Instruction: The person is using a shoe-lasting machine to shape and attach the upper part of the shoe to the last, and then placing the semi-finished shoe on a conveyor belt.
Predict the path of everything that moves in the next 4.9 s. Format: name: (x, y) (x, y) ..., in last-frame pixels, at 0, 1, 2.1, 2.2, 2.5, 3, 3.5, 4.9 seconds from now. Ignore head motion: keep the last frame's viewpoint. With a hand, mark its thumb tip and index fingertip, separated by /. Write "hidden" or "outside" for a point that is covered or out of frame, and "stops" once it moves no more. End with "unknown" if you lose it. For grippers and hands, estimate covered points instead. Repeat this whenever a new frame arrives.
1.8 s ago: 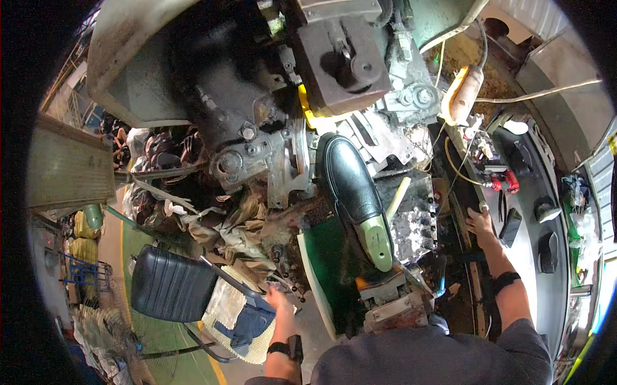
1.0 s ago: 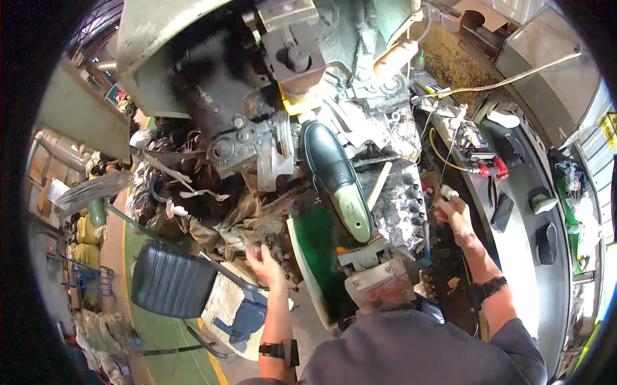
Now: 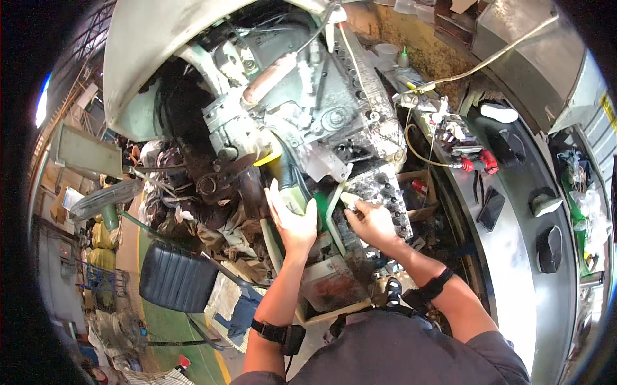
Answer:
black loafer on green last: (287, 188) hidden (294, 177) (294, 178) (295, 178) (294, 190) (246, 348) (546, 345)
right hand: (350, 212)/(355, 210) (347, 213)/(349, 208) (347, 212)/(347, 206) (346, 212)/(347, 206) (333, 217)/(339, 202) (294, 229)/(294, 193) (356, 303)/(362, 271) (505, 345)/(514, 337)

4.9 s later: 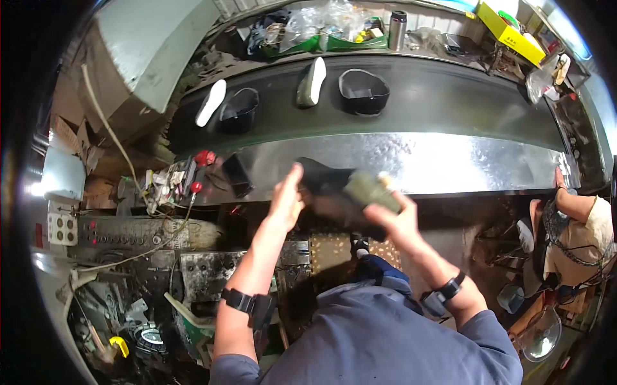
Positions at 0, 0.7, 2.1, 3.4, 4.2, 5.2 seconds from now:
black loafer on green last: (345, 193) (488, 98) (488, 98) (488, 98) (488, 98) hidden
black leather shoe upper: (363, 92) (363, 92) (402, 182) (350, 171) (336, 200) (178, 321)
green shoe last with white insole: (311, 83) (311, 83) (328, 91) (361, 197) (358, 233) (202, 334)
left hand: (301, 169)/(304, 174) (277, 206)/(276, 199) (336, 115)/(316, 100) (336, 132)/(332, 138) (312, 159)/(304, 162) (171, 358)/(170, 347)
right hand: (377, 210)/(383, 186) (393, 120)/(410, 125) (428, 212)/(420, 205) (354, 209)/(371, 186) (344, 187)/(357, 183) (166, 324)/(168, 319)

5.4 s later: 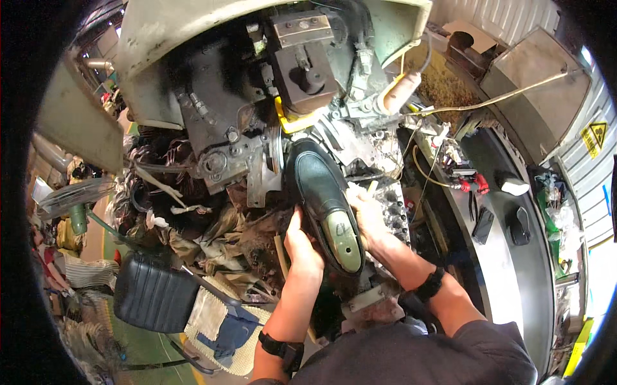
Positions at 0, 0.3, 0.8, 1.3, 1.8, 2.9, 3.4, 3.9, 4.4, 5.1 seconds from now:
black leather shoe upper: (318, 188) (322, 189) (320, 192) (318, 197) (316, 198) (312, 189) (312, 189) (312, 189) (314, 176) (319, 178)
left hand: (297, 206)/(311, 200) (297, 201)/(313, 192) (297, 204)/(310, 196) (296, 205)/(306, 203) (291, 213)/(299, 209) (288, 304)/(285, 302) (266, 309)/(262, 309) (264, 298)/(261, 296) (295, 204)/(310, 193) (295, 197)/(314, 186)
right hand: (347, 192)/(344, 186) (348, 187)/(345, 182) (346, 189)/(342, 182) (345, 181)/(345, 175) (355, 190)/(356, 182) (404, 243)/(409, 237) (410, 229)/(431, 216) (396, 221)/(406, 204) (347, 184)/(327, 185) (348, 194)/(327, 195)

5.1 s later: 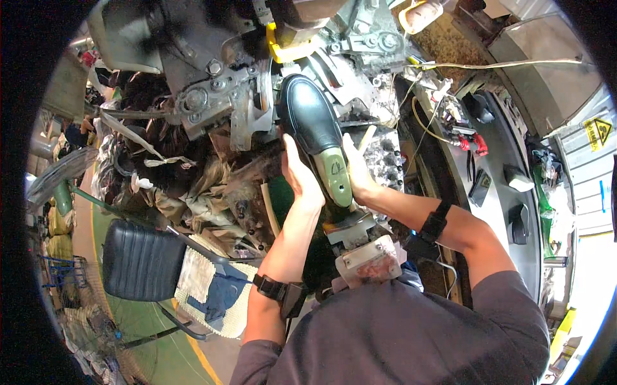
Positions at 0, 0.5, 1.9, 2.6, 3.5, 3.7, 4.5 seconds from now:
black leather shoe upper: (312, 120) (315, 117) (323, 123) (323, 132) (324, 131) (323, 132) (319, 126)
green shoe last with white insole: (334, 174) (332, 170) (335, 151) (343, 177) (335, 168) (334, 171) (327, 159)
left hand: (285, 139)/(307, 128) (301, 145)/(298, 141) (353, 165)/(309, 135) (347, 144)/(304, 124) (352, 169)/(306, 139) (347, 182)/(307, 155) (287, 185)/(288, 177)
right hand: (345, 138)/(320, 139) (363, 154)/(358, 138) (381, 176)/(382, 165) (384, 175)/(387, 170) (387, 173)/(385, 162) (388, 174)/(389, 164) (323, 192)/(347, 136)

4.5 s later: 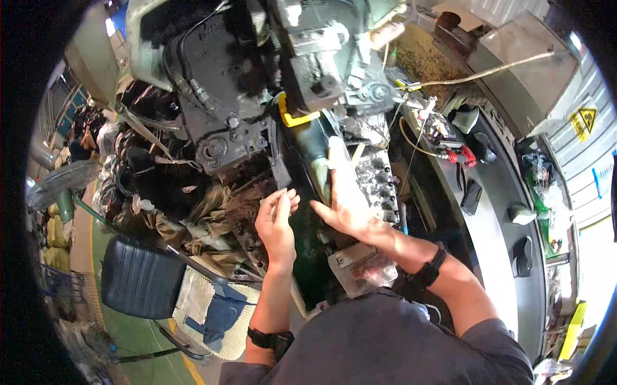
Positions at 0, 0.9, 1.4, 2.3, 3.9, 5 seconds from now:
black leather shoe upper: (310, 142) (446, 244) (506, 266) (503, 349) hidden hidden
green shoe last with white insole: (320, 175) (468, 257) (497, 280) (493, 359) hidden hidden
left hand: (283, 197)/(284, 190) (454, 248)/(420, 178) (506, 279)/(517, 217) (468, 253)/(463, 242) (335, 50)/(326, 46) (328, 55)/(323, 56)
right hand: (316, 203)/(335, 150) (477, 274)/(466, 251) (512, 294)/(501, 276) (495, 370)/(504, 369) (485, 217)/(497, 211) (487, 230)/(501, 228)

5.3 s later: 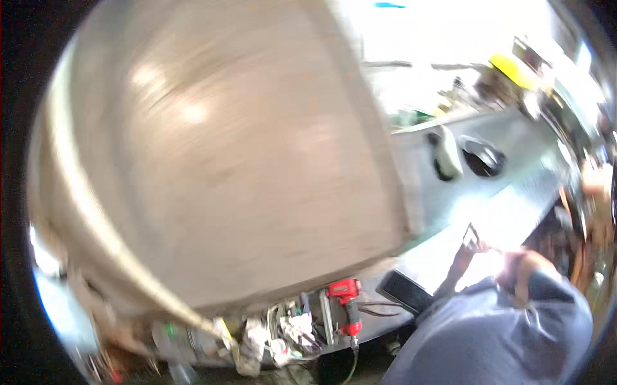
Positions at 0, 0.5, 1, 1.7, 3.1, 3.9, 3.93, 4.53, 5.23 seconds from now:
black leather shoe upper: (482, 156) (482, 156) (517, 181) (530, 216) (503, 256) outside outside outside outside
green shoe last with white insole: (446, 152) (446, 152) (446, 152) (511, 220) (524, 263) outside outside outside outside
left hand: outside (250, 375)/(248, 379) (478, 195)/(462, 180) (507, 252)/(514, 245) (486, 236)/(474, 241) unknown
right hand: (461, 257)/(464, 232) (504, 174)/(514, 185) (522, 207)/(519, 204) (539, 231)/(529, 231) (518, 271)/(512, 250) outside outside outside outside

